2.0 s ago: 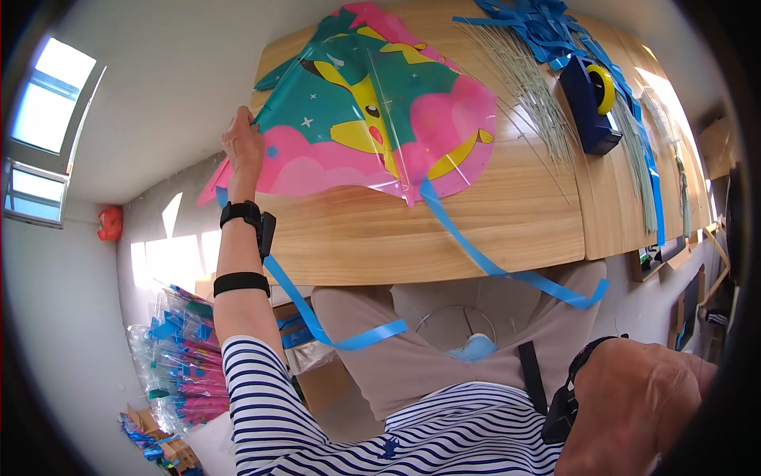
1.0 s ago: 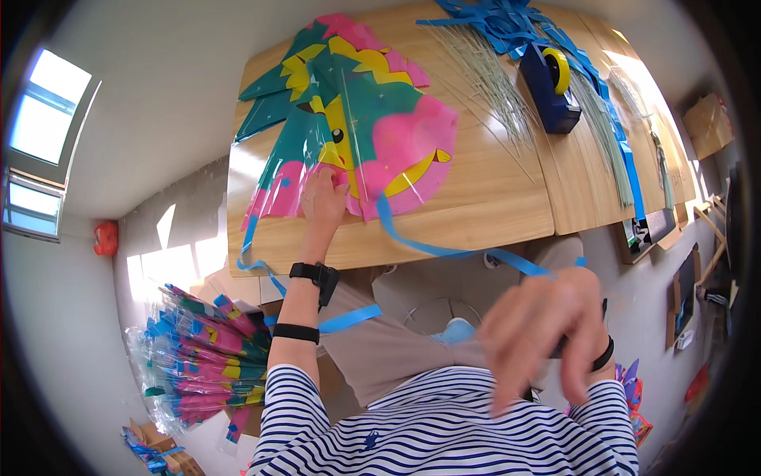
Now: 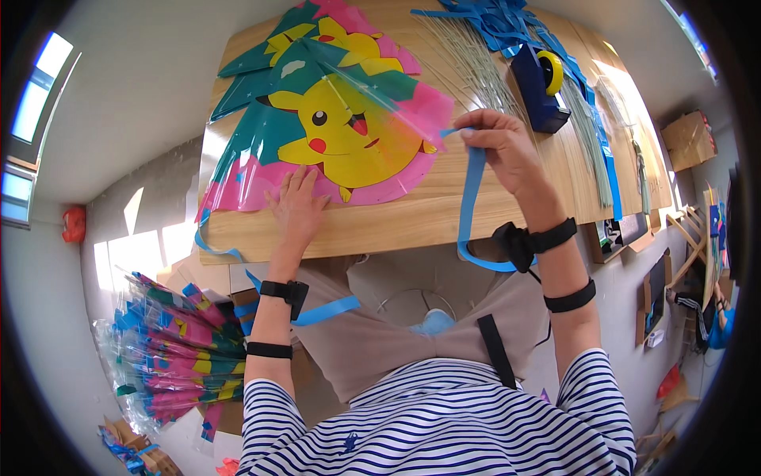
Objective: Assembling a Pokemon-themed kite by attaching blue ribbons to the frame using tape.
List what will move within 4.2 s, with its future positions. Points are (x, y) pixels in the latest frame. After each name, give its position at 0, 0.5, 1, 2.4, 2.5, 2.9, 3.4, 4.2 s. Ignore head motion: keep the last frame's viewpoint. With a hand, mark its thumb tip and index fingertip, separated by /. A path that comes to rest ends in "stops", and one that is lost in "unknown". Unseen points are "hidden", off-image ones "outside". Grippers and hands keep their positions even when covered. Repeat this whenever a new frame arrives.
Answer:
Pikachu kite with blue streamers: (337, 123) (358, 133) (357, 133) (351, 120) stops
wide blue ribbon: hidden hidden hidden (602, 177) (601, 175) (608, 171) (611, 153) (601, 185)
left hand: (324, 200)/(313, 173) (291, 200)/(279, 170) (353, 207)/(327, 172) (356, 268)/(351, 240) (361, 269)/(355, 242) unknown
right hand: (464, 134)/(457, 124) (561, 137)/(562, 135) (412, 197)/(420, 159) (606, 208)/(617, 211) (605, 208)/(614, 211) (618, 190)/(615, 198) (630, 177)/(627, 183) (637, 166)/(594, 158)

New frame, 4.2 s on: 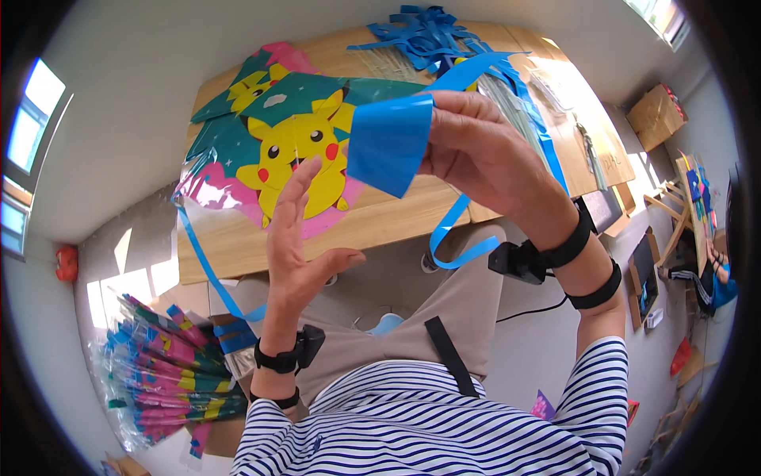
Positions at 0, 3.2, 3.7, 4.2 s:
wide blue ribbon: (398, 133) (342, 290) (348, 290) (329, 274)
left hand: (363, 249)/(316, 168) (343, 293)/(339, 288) (351, 293)/(348, 289) (329, 275)/(329, 269)

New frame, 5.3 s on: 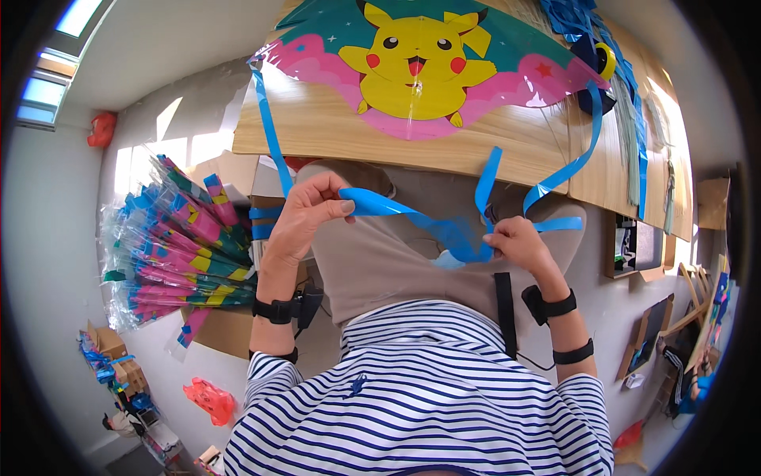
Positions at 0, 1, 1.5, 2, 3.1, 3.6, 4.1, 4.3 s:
wide blue ribbon: (440, 228) (486, 195) (430, 195) (426, 181) (491, 165) (406, 214) (421, 201) (417, 194)
left hand: (349, 204)/(344, 199) (421, 238)/(426, 226) (333, 188)/(327, 178) (415, 184)/(410, 164) (433, 231)/(435, 221) (383, 212)/(379, 206) (400, 188)/(394, 169) (407, 188)/(400, 173)
right hand: (487, 235)/(495, 239) (573, 124)/(562, 121) (543, 211)/(548, 210) (425, 206)/(431, 207) (577, 97)/(564, 96) (467, 196)/(479, 164) (435, 201)/(439, 201) (427, 200)/(433, 199)

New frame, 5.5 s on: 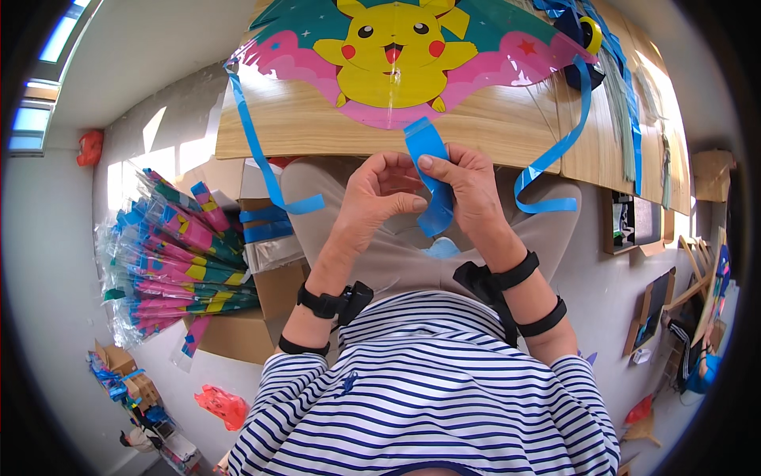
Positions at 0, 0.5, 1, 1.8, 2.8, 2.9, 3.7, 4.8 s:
wide blue ribbon: (430, 176) (436, 177) (425, 175) (408, 210) (421, 203) (421, 203) (421, 201) (375, 167)
left hand: (425, 201)/(415, 166) (421, 198)/(415, 195) (427, 205)/(424, 195) (356, 201)/(354, 189) (399, 199)/(398, 162) (398, 198)/(397, 162) (405, 198)/(397, 160) (374, 146)/(367, 129)
right hand: (422, 157)/(427, 165) (452, 122)/(449, 135) (438, 143)/(449, 151) (464, 193)/(477, 186) (418, 170)/(413, 179) (418, 170)/(414, 179) (425, 165)/(420, 173) (375, 182)/(378, 181)

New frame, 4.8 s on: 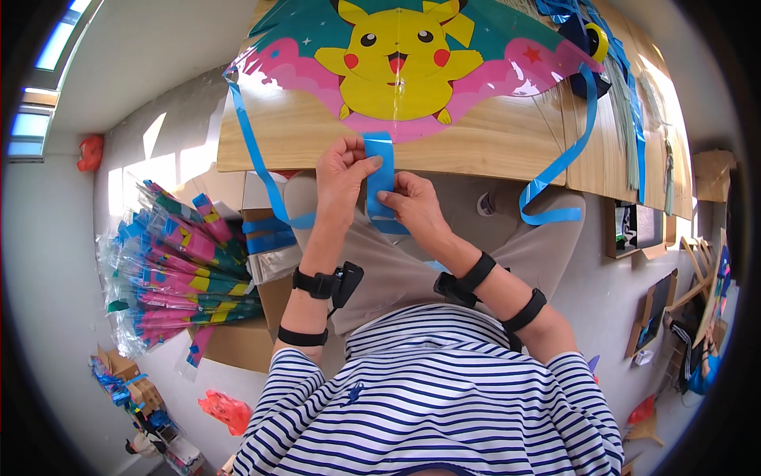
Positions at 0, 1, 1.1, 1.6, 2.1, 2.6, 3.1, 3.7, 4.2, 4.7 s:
wide blue ribbon: (380, 181) (379, 146) (380, 146) (380, 147) (379, 147) (378, 147) (397, 192) (405, 189) stops
left hand: (379, 160)/(372, 142) (386, 184)/(384, 152) (388, 185)/(384, 153) (394, 185)/(384, 151) (396, 186)/(384, 151) (394, 187)/(384, 152) (384, 190)/(376, 152) stops
right hand: (380, 196)/(383, 194) (375, 209)/(370, 213) (376, 211)/(370, 214) (374, 210)/(369, 214) (375, 210)/(370, 216) (375, 208)/(370, 216) (528, 131)/(528, 133) (567, 99)/(570, 98) (589, 74)/(591, 80) (600, 71)/(600, 76)

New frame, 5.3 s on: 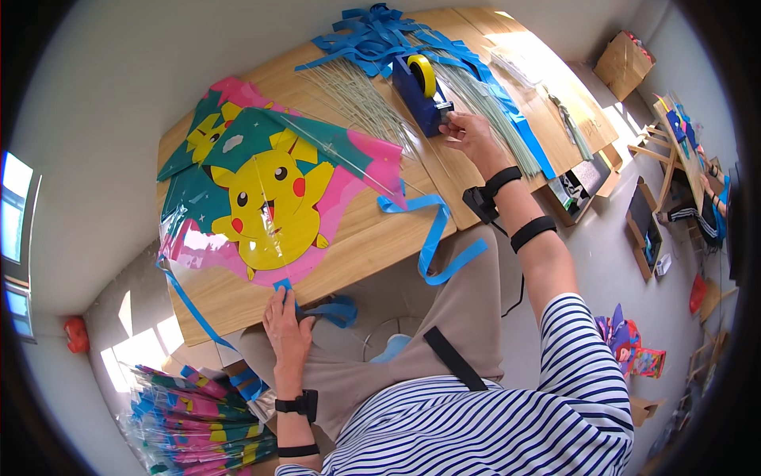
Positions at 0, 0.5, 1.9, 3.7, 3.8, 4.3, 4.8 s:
wide blue ribbon: (329, 311) hidden (291, 289) stops
piece of clear tape: (444, 112) (440, 120) (297, 254) (282, 274) (282, 274) (277, 259) (287, 269)
right hand: (449, 115)/(448, 116) (447, 113)/(448, 118) (301, 252)/(303, 245) (287, 271)/(288, 266) (287, 270)/(288, 265) (277, 262)/(278, 246) (285, 266)/(287, 254)

